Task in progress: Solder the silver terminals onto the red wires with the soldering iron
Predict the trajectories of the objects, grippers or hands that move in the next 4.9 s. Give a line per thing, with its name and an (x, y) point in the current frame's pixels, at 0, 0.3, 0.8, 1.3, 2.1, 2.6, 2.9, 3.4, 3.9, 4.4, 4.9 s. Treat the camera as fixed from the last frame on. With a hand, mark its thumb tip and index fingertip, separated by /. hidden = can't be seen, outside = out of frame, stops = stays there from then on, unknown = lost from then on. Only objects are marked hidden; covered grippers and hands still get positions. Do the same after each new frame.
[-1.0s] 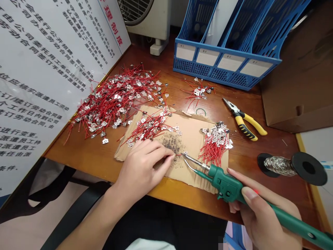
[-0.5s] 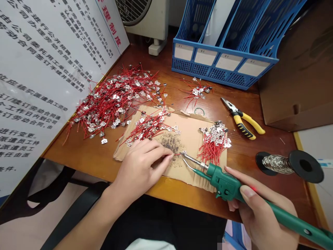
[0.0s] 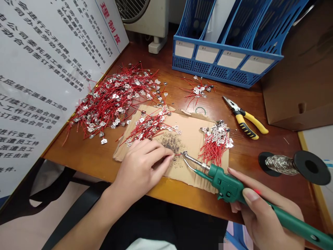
green soldering iron: (237, 190) (237, 190) (239, 192) (239, 192) (255, 193) (269, 195) (279, 194) (285, 192) (292, 184) (279, 180) (278, 180)
red wire with silver terminal: (180, 153) (179, 154) (179, 154) (179, 154) (179, 155) (178, 153) (179, 153) (186, 167) (219, 140) hidden hidden
left hand: (170, 153)/(170, 157) (170, 153)/(171, 157) (170, 153)/(171, 157) (170, 153)/(171, 157) (169, 153)/(170, 158) (168, 152)/(170, 156) (169, 151)/(174, 155) (163, 166)/(179, 169) (213, 153)/(215, 146) (148, 128)/(146, 132) (146, 128)/(144, 133)
right hand: (240, 184)/(226, 173) (240, 184)/(226, 173) (241, 185)/(230, 174) (240, 185)/(229, 174) (260, 187)/(246, 171) (275, 187)/(252, 169) (288, 187)/(262, 168) (301, 186)/(268, 167) (329, 183)/(286, 163) (304, 178)/(276, 167) (299, 177)/(273, 164)

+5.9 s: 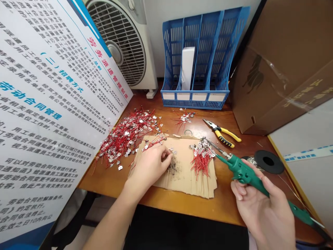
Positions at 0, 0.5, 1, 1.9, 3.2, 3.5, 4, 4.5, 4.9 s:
green soldering iron: (252, 176) (251, 177) (251, 177) (244, 185) (253, 183) (254, 183) (253, 182) (248, 186) (232, 190)
red wire with silver terminal: (170, 152) (165, 157) (167, 163) (166, 169) hidden hidden hidden hidden hidden
red wire with silver terminal: hidden hidden hidden hidden hidden (158, 140) (166, 151) (168, 171) (172, 172)
left hand: (169, 155)/(167, 159) (168, 156)/(161, 160) (164, 163)/(159, 165) (161, 172)/(164, 175) (157, 143)/(154, 148) (157, 139)/(156, 145) (167, 155)/(165, 158) (161, 174)/(164, 177) (163, 173)/(166, 177)
right hand: (263, 173)/(245, 164) (260, 172)/(246, 164) (260, 171)/(244, 163) (250, 178)/(236, 168) (263, 174)/(247, 167) (262, 176)/(246, 166) (261, 177)/(247, 166) (255, 179)/(239, 169) (233, 182)/(222, 173)

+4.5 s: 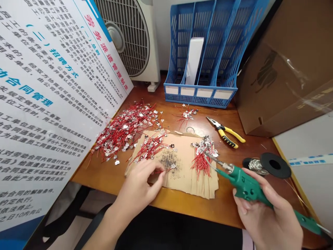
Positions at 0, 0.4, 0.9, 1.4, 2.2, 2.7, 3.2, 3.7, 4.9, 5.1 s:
green soldering iron: (254, 189) (236, 192) (239, 190) (263, 189) (258, 186) (259, 187) (231, 197) (225, 197) stops
red wire with silver terminal: (168, 169) (172, 170) (172, 169) (197, 153) hidden hidden hidden hidden hidden hidden
red wire with silver terminal: hidden hidden hidden hidden (167, 147) (169, 146) (174, 172) stops
left hand: (160, 171)/(164, 175) (162, 171)/(166, 174) (163, 167)/(166, 171) (191, 157)/(192, 156) (165, 145)/(167, 146) (165, 147)/(168, 148) (167, 171)/(168, 176) stops
right hand: (263, 183)/(244, 171) (239, 184)/(226, 174) (243, 184)/(230, 171) (274, 184)/(257, 173) (270, 179)/(248, 168) (271, 181)/(249, 169) (232, 189)/(219, 178) (223, 190)/(214, 182) (224, 189)/(214, 182) (224, 187)/(214, 181)

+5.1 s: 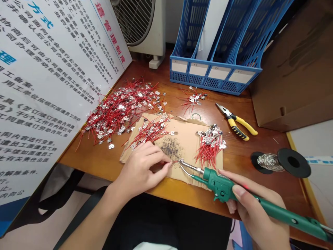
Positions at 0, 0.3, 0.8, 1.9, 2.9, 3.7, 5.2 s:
green soldering iron: (231, 190) (231, 192) (238, 192) (230, 193) (231, 193) (230, 191) (247, 191)
right hand: (229, 181)/(217, 173) (229, 184)/(217, 174) (239, 184)/(224, 172) (229, 186)/(218, 176) (228, 186)/(218, 178) (227, 184)/(218, 175) (249, 184)/(235, 172)

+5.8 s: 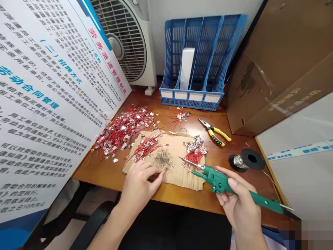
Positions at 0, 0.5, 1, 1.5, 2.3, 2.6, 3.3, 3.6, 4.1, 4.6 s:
green soldering iron: (226, 183) (232, 182) (240, 179) (242, 179) (237, 179) (238, 179) (237, 179) (235, 179) (225, 181) (222, 182)
red wire with silver terminal: (168, 169) (168, 168) (171, 163) hidden hidden hidden hidden hidden hidden hidden
red wire with silver terminal: hidden hidden hidden hidden (144, 144) (143, 141) (159, 167) (157, 166) (153, 162) (163, 168)
left hand: (160, 169)/(161, 174) (160, 169)/(163, 174) (167, 164)/(171, 164) (173, 164)/(174, 166) (142, 146)/(145, 146) (142, 142)/(144, 143) (156, 169)/(159, 169) (153, 169)/(157, 171) (148, 166)/(151, 169) (157, 168)/(158, 172)
right hand: (226, 176)/(217, 169) (233, 175)/(221, 166) (244, 174)/(231, 165) (247, 174)/(235, 165) (242, 174)/(232, 166) (243, 174)/(232, 166) (242, 174)/(233, 166) (239, 174)/(230, 166) (227, 174)/(219, 167) (224, 176)/(215, 168)

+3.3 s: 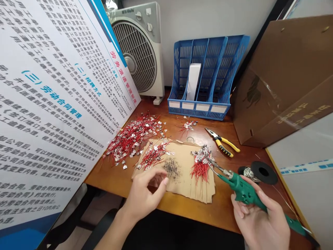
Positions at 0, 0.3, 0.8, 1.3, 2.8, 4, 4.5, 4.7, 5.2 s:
green soldering iron: (249, 193) (248, 192) (236, 194) (233, 195) (224, 201) stops
red wire with silver terminal: (169, 175) (166, 175) (161, 171) (172, 176) (178, 179) stops
left hand: (166, 178)/(168, 178) (162, 178)/(165, 180) (157, 174)/(160, 177) (165, 176)/(166, 180) (172, 179)/(173, 183) stops
right hand: (255, 188)/(244, 179) (252, 188)/(241, 178) (238, 187)/(229, 179) (235, 189)/(226, 180) (221, 193)/(214, 188) stops

